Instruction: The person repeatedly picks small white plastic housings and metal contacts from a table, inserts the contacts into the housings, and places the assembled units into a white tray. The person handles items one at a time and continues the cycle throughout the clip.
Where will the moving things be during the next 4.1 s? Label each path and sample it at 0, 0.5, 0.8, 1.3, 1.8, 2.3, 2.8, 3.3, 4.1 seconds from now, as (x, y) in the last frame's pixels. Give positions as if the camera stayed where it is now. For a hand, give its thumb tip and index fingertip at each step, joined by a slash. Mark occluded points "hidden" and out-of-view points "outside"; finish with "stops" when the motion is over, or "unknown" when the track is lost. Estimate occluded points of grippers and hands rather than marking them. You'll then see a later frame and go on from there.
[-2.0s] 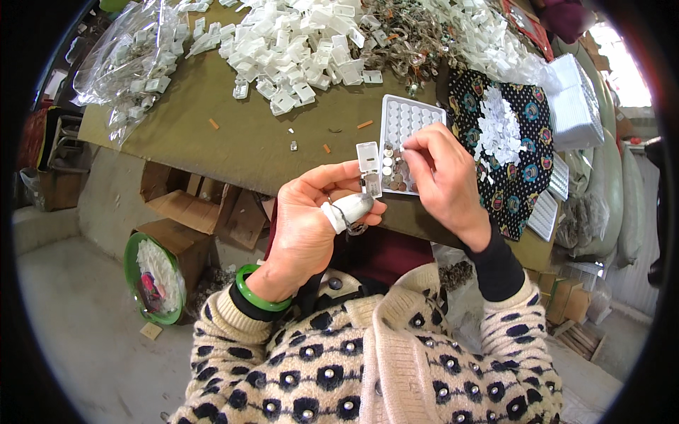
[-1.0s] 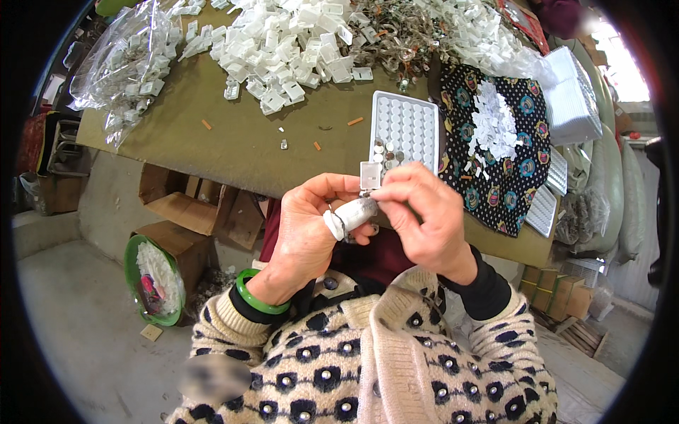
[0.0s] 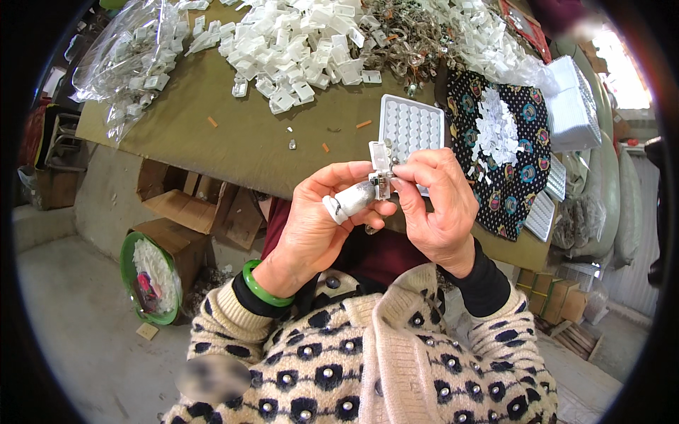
white hinged plastic housing: (381, 172) (397, 192) (404, 200) (392, 206) (386, 204) (387, 217) (374, 203) (386, 208) (396, 218)
left hand: (356, 184)/(369, 166) (379, 216)/(387, 196) (388, 227)/(393, 206) (369, 211)/(384, 195) (366, 206)/(374, 190) (367, 205)/(369, 209) (352, 208)/(366, 186) (370, 204)/(385, 185) (377, 212)/(393, 195)
right hand: (396, 179)/(402, 170) (402, 212)/(408, 198) (401, 212)/(401, 175) (406, 191)/(403, 176) (385, 215)/(383, 195) (376, 222)/(384, 195) (480, 175)/(484, 165) (466, 185)/(469, 185) (409, 214)/(415, 212)

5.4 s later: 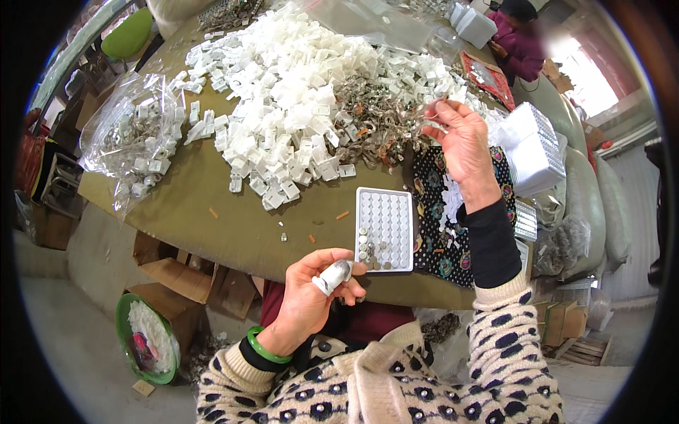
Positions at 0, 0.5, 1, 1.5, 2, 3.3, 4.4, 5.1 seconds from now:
coiled wire with metal contact: (426, 114) (419, 124) (407, 126) (401, 133) (370, 166) (388, 181) (371, 260) (365, 272)
left hand: (339, 263)/(348, 251) (339, 261)/(348, 251) (334, 256)/(344, 250) (336, 244)/(346, 243) (363, 178)/(356, 163) (362, 181)/(363, 148) (351, 265)/(354, 257) (340, 276)/(359, 272)
right hand: (436, 107)/(431, 105) (431, 114)/(430, 115) (419, 121)/(422, 120) (413, 127)/(416, 126) (395, 144)/(392, 145) (404, 186)/(397, 178) (377, 254)/(370, 248) (375, 272)/(379, 270)

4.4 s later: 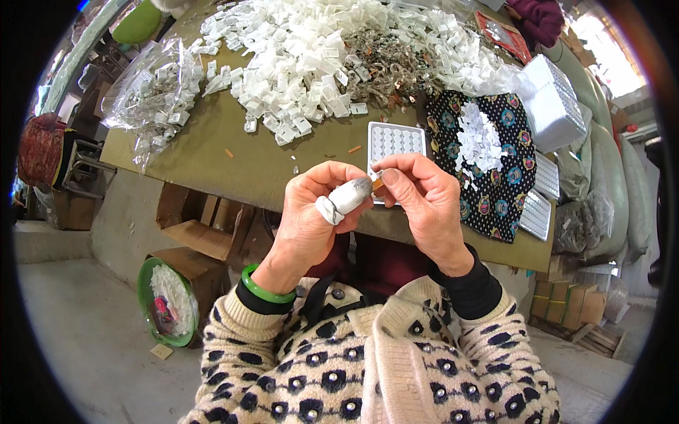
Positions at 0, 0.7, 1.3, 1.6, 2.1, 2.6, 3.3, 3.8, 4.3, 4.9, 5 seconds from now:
white hinged plastic housing: (271, 122) (271, 122) (271, 122) (273, 121) (274, 126) (339, 164) (354, 164) (354, 170) (346, 173) (331, 177) (326, 176)
coiled wire with metal contact: (378, 182) (372, 194) (354, 195) (349, 195) (331, 171) (370, 146) (374, 175) (370, 179) (365, 189) (355, 200) (355, 201)
left hand: (356, 183)/(361, 178) (344, 194)/(366, 195) (302, 164)/(301, 163) (278, 125)/(266, 116) (279, 127)/(267, 124) (333, 175)/(333, 161) (335, 183)/(348, 157) (351, 201)/(348, 172) (351, 194)/(341, 179) (325, 186)/(338, 171) (319, 185)/(334, 167)
right hand: (385, 176)/(378, 172) (384, 198)/(388, 195) (366, 198)/(364, 193) (359, 200)/(358, 194) (340, 178)/(337, 172) (379, 148)/(369, 143) (385, 183)/(386, 178) (377, 191)/(377, 191) (370, 205)/(366, 194) (361, 196)/(365, 191) (358, 200)/(360, 191)

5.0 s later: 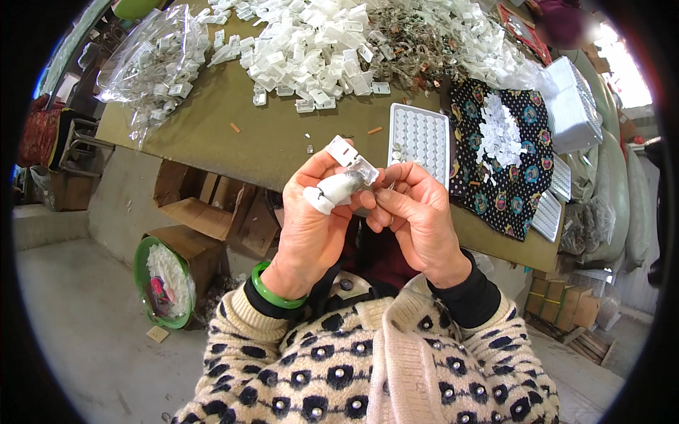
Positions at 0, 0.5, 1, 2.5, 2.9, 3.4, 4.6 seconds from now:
white hinged plastic housing: (352, 160) (385, 205) (366, 207) (395, 173) (399, 178) (374, 167) (396, 179)
coiled wire with metal contact: (378, 189) (372, 217) (368, 242) hidden (373, 233) hidden (374, 244)
left hand: (341, 169)/(356, 149) (375, 224)/(377, 207) (365, 220)/(367, 206) (392, 200)/(389, 171) (391, 206)/(390, 180) (365, 184)/(372, 169) (365, 200)/(372, 188)
right hand: (380, 187)/(382, 177) (380, 213)/(375, 196) (400, 150)/(407, 145) (407, 195)/(405, 181) (406, 198)/(407, 188) (399, 161)/(401, 152) (395, 203)/(402, 195)

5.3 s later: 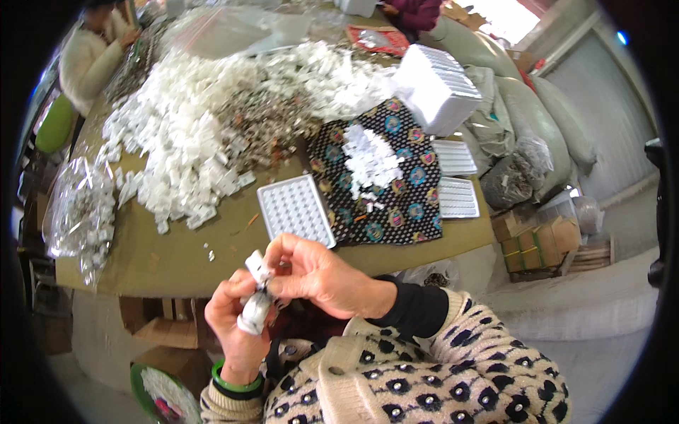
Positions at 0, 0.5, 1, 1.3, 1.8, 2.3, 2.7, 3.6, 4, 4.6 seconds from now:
white hinged plastic housing: (258, 271) (264, 257) (269, 264) (275, 263) (274, 272) (272, 273) (277, 273) (295, 279) (293, 278) (299, 282)
coiled wire with metal contact: (281, 312) (278, 313) (275, 309) (282, 310) (283, 315) (296, 313) (289, 285) hidden hidden hidden
left hand: (261, 291)/(253, 283) (262, 279)/(258, 265) (254, 277)/(258, 262) (260, 277)/(263, 264) (260, 279)/(256, 269) (256, 273)/(259, 268) (263, 281)/(266, 259) (274, 281)/(287, 261) (272, 276)/(286, 262) (287, 279)/(292, 269)
right hand: (267, 286)/(267, 269) (268, 265)/(265, 251) (270, 250)/(262, 239) (277, 249)/(272, 239) (274, 281)/(262, 265) (296, 279)/(280, 260) (386, 206)/(387, 200) (312, 268)/(303, 265) (307, 273)/(299, 269) (312, 273)/(306, 273)

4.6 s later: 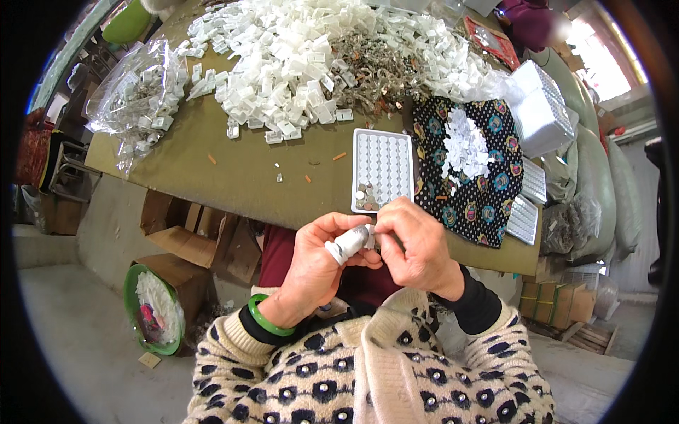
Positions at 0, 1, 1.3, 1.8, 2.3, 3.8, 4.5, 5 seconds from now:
coiled wire with metal contact: hidden (404, 80) (403, 101) (381, 166) (360, 201) (360, 221) (358, 216) (348, 211)
left hand: (358, 229)/(366, 220) (332, 193)/(336, 187) (327, 184)/(334, 174) (341, 192)/(352, 176) (344, 208)/(347, 190) (330, 223)/(345, 218) (274, 173)/(279, 167) (239, 130)/(233, 127)
right hand: (385, 232)/(383, 229) (402, 76)/(400, 79) (415, 93)/(413, 94) (396, 170)/(395, 170) (363, 218)/(367, 209) (359, 227)/(365, 207) (365, 221)/(366, 214) (358, 217)/(359, 212)

